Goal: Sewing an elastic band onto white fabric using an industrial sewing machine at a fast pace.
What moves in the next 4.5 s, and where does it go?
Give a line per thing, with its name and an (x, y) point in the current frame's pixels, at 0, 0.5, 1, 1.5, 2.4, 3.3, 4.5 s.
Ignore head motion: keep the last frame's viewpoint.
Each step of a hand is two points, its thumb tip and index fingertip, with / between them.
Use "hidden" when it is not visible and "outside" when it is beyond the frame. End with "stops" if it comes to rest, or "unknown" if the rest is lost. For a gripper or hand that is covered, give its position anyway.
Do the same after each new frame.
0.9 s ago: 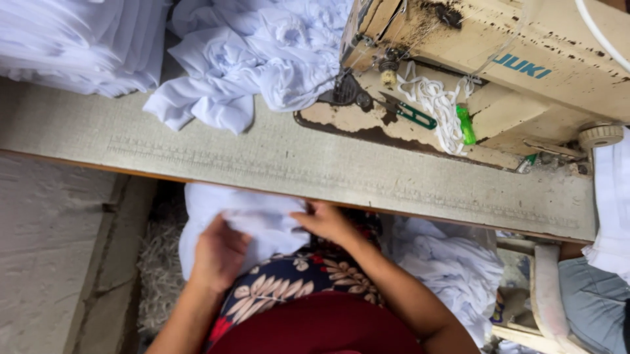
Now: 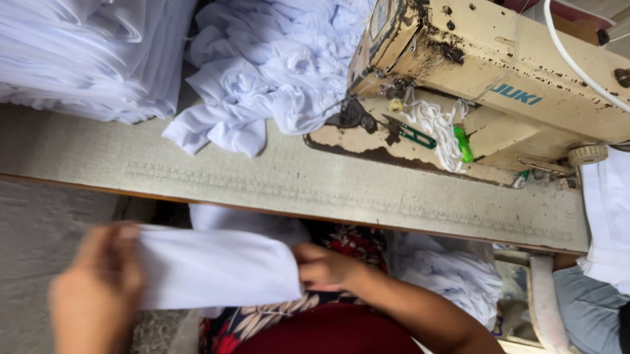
white fabric sleeve piece: (217, 267) (287, 260) (274, 244) (348, 217) (340, 178) (345, 159) (345, 159)
white elastic band strip: hidden hidden hidden hidden hidden (325, 173) (328, 211)
left hand: (132, 235)/(133, 234) (363, 325)/(402, 281) (223, 235)/(234, 190) (331, 159)/(319, 184) (331, 104)/(337, 95) (264, 176)/(268, 169) (331, 186)/(337, 167)
right hand: (287, 279)/(268, 271) (315, 272)/(300, 263) (344, 268)/(335, 251) (366, 193)/(369, 199) (373, 131)/(387, 123) (385, 184)/(379, 179) (331, 194)/(334, 185)

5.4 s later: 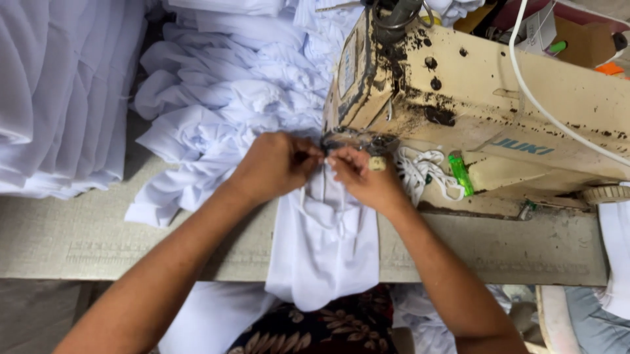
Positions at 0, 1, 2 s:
white elastic band strip: (315, 205) (316, 190) hidden
left hand: (320, 162)/(322, 155) (302, 163)/(313, 160) (354, 190)/(335, 144)
right hand: (334, 167)/(330, 162) (349, 170)/(330, 167) (539, 209)/(530, 196)

